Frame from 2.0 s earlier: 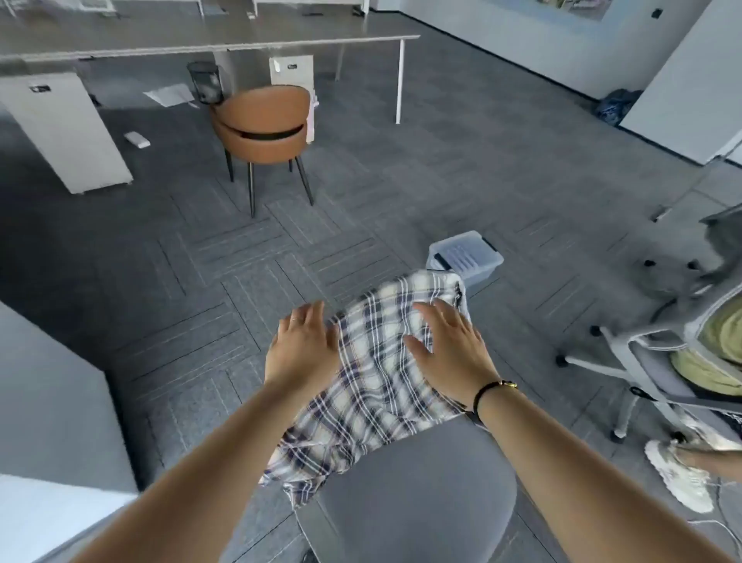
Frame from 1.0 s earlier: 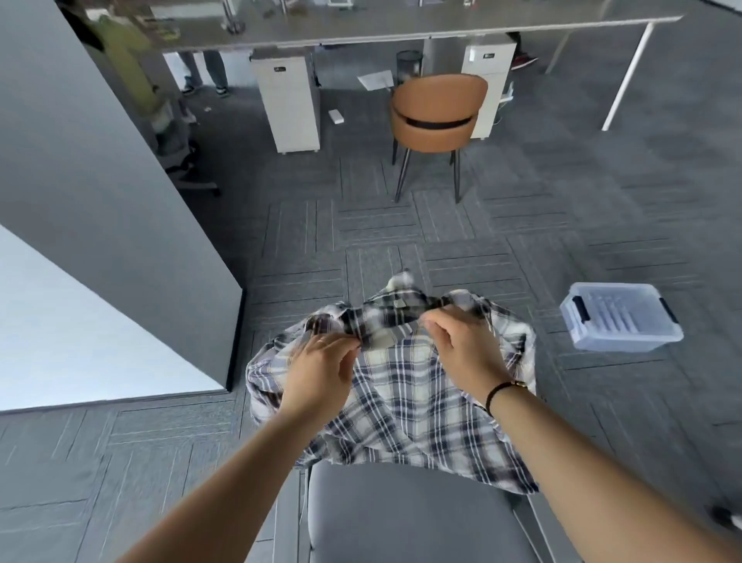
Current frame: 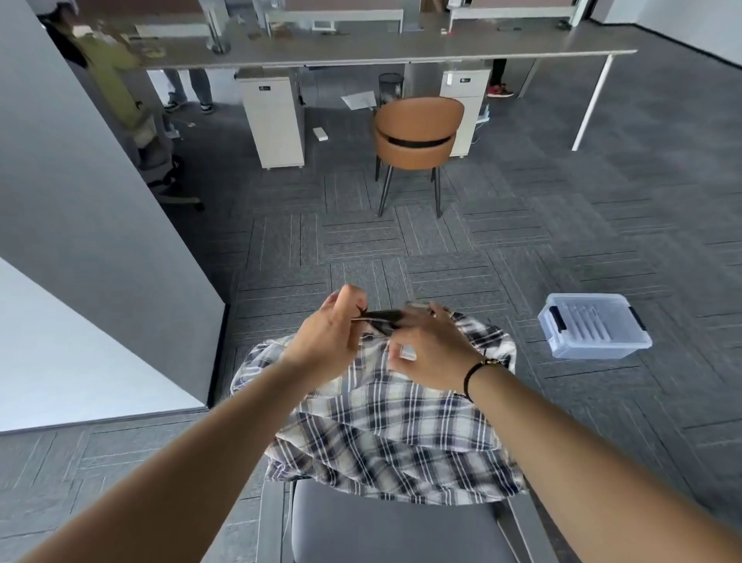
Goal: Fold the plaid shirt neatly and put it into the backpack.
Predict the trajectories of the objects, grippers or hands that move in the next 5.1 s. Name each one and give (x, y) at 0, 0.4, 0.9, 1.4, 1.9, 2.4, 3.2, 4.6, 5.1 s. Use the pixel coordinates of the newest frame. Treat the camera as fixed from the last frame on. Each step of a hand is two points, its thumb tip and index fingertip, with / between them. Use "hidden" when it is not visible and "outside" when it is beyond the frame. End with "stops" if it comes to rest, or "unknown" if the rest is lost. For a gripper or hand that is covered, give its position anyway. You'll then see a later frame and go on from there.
plaid shirt: (388, 418) (376, 421) (316, 438) outside hidden hidden hidden hidden hidden
left hand: (359, 320)/(361, 308) (372, 347)/(396, 340) (411, 362)/(452, 431) unknown
right hand: (388, 359)/(394, 362) (396, 345)/(389, 348) (500, 448)/(486, 441) unknown

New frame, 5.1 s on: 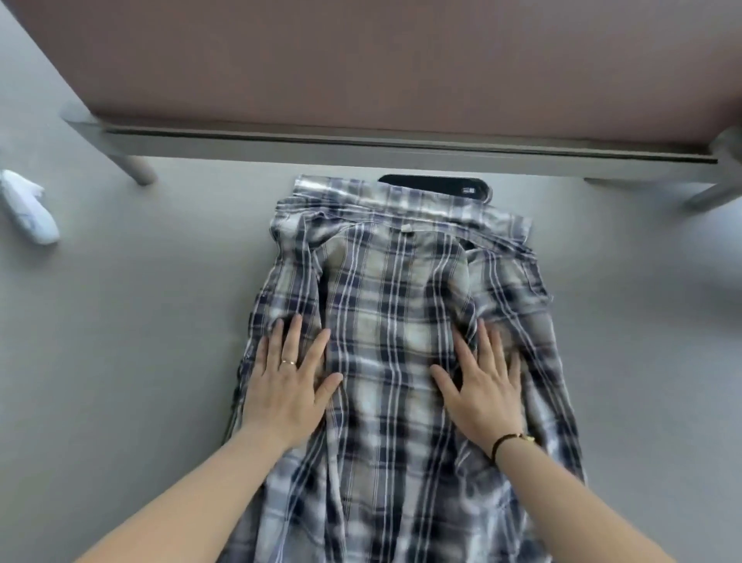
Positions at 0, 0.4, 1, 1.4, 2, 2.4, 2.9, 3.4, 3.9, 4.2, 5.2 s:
plaid shirt: (392, 400) (392, 372) (419, 382) (388, 412) (349, 432) (334, 448) (327, 454) (346, 501) (414, 439) (424, 450) (434, 508)
left hand: (337, 369)/(320, 325) (321, 325)/(306, 279) (213, 443)/(176, 409) (166, 473)/(160, 480) (88, 500)/(91, 461) (79, 485)/(62, 491) (89, 522)/(85, 536) outside outside outside outside
right hand: (437, 364)/(459, 326) (455, 316)/(469, 277) (295, 445)/(311, 376) (215, 522)/(242, 443) (180, 547)/(218, 469) (133, 559)/(170, 475) (131, 547)/(203, 476) outside outside outside outside

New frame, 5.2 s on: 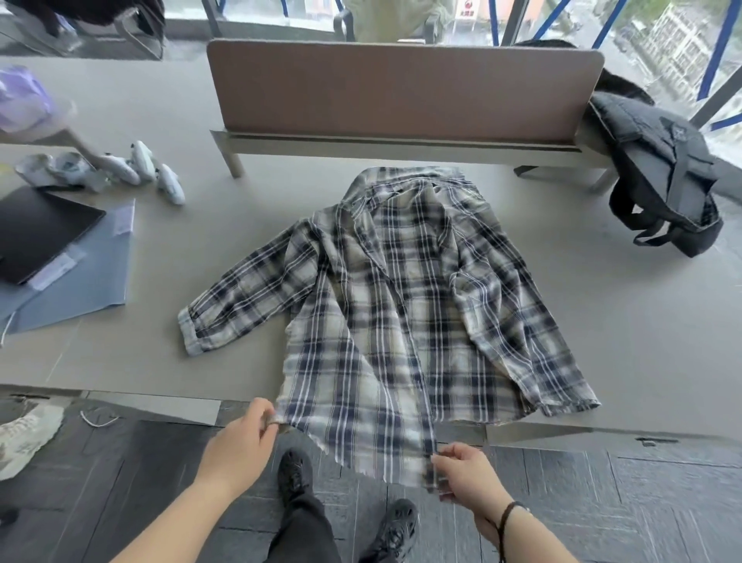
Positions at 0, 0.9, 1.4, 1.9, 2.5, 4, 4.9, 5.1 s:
plaid shirt: (406, 313) (388, 285) (377, 274) (371, 269) (382, 265) (370, 273) (367, 283) (370, 287)
left hand: (271, 422)/(271, 417) (255, 300)/(256, 293) (267, 247)/(265, 236) (266, 230)/(263, 241) (295, 232)/(286, 218) (281, 270)/(277, 247) (290, 380)/(286, 345) (271, 406)/(278, 376)
right hand: (434, 466)/(434, 469) (356, 320)/(365, 308) (334, 255)/(346, 241) (345, 211)/(366, 200) (372, 204)/(391, 186) (339, 302)/(363, 278) (366, 398)/(381, 365) (370, 426)/(377, 398)

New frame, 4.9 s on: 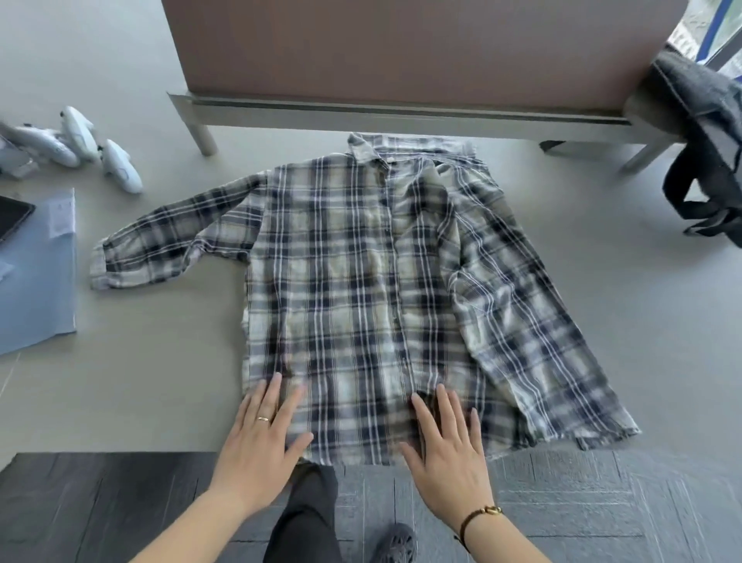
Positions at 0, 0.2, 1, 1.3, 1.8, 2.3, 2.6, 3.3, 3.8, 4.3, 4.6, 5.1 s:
plaid shirt: (392, 296) (395, 301) (392, 307) (395, 307) (402, 316) (406, 322) (412, 322) (391, 293) (420, 291) (522, 289) (481, 296) (466, 303)
left hand: (308, 431)/(295, 380) (283, 458)/(288, 417) (214, 450)/(231, 436) (266, 450)/(281, 413) (345, 444)/(323, 390) (298, 446)/(276, 408) (382, 453)/(374, 404) (473, 350)/(457, 312) (492, 364)/(487, 324) (550, 325)/(527, 303) (551, 355)/(526, 336) (515, 371)/(492, 351)
right hand: (400, 442)/(413, 395) (406, 471)/(412, 436) (412, 453)/(417, 454) (435, 463)/(461, 461) (470, 489)/(468, 487) (482, 500)/(495, 495) (499, 461)/(505, 442) (555, 382)/(579, 365) (636, 356)/(637, 359) (671, 370)/(681, 370) (622, 384)/(613, 374) (604, 371)/(620, 381)

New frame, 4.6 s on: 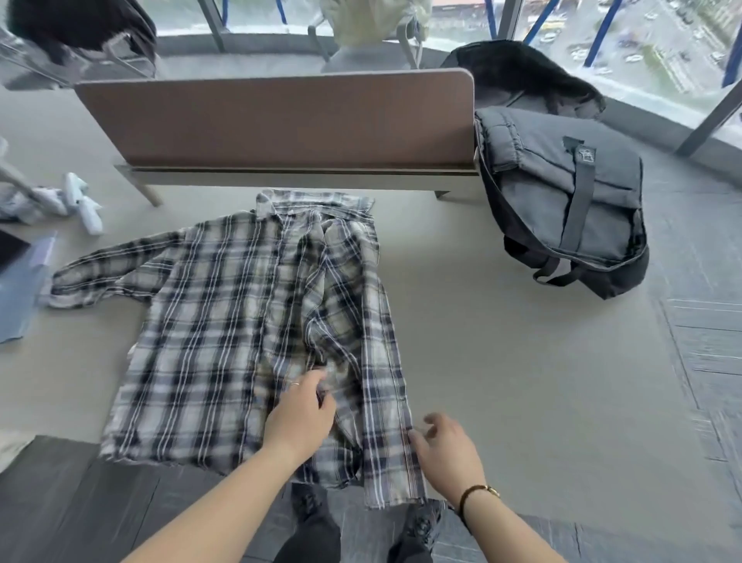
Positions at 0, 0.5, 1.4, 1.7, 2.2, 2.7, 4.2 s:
plaid shirt: (264, 331) (259, 336) (220, 337) (224, 338) (218, 342) (221, 349) (268, 324)
left hand: (329, 389)/(324, 370) (300, 401)/(296, 381) (116, 442)/(117, 415) (108, 445)/(110, 436) (84, 446)/(82, 454) (74, 447)/(74, 450) (304, 312)/(292, 293)
right hand: (411, 426)/(424, 417) (398, 412)/(403, 422) (216, 464)/(240, 433) (319, 465)/(344, 442) (329, 467)/(326, 487) (340, 489)/(344, 494) (446, 321)/(450, 321)

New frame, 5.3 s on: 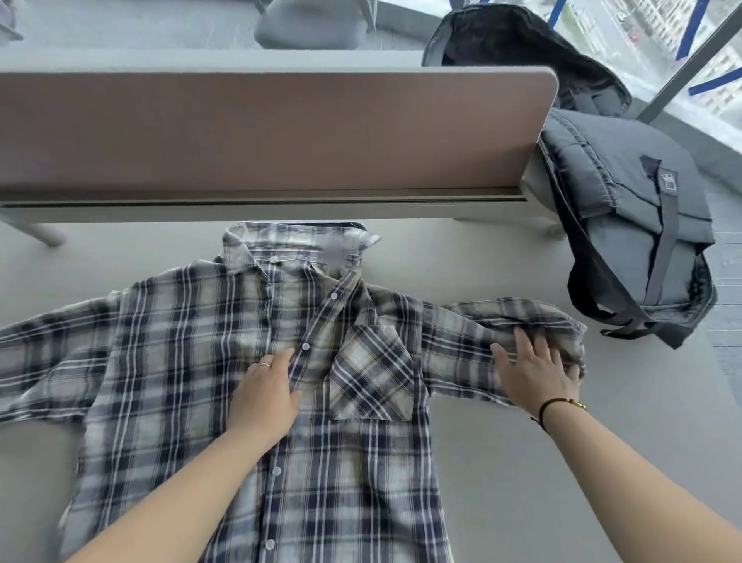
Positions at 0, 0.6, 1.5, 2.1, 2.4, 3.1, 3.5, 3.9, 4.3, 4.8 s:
plaid shirt: (278, 424) (283, 408) (285, 376) (282, 392) (271, 394) (263, 432) (239, 465) (246, 471) (247, 484) (239, 486)
left hand: (300, 386)/(286, 343) (264, 312)/(251, 299) (245, 229)/(245, 233) (265, 302)/(253, 275) (270, 360)/(265, 323) (282, 481)/(278, 428) outside/(236, 503) outside/(214, 554) outside outside
right hand: (499, 345)/(520, 331) (336, 263)/(350, 281) (279, 295)/(292, 263) (277, 294)/(286, 262) (308, 369)/(328, 328) (331, 560)/(361, 506) outside/(374, 528) outside/(396, 528) outside/(402, 525) outside

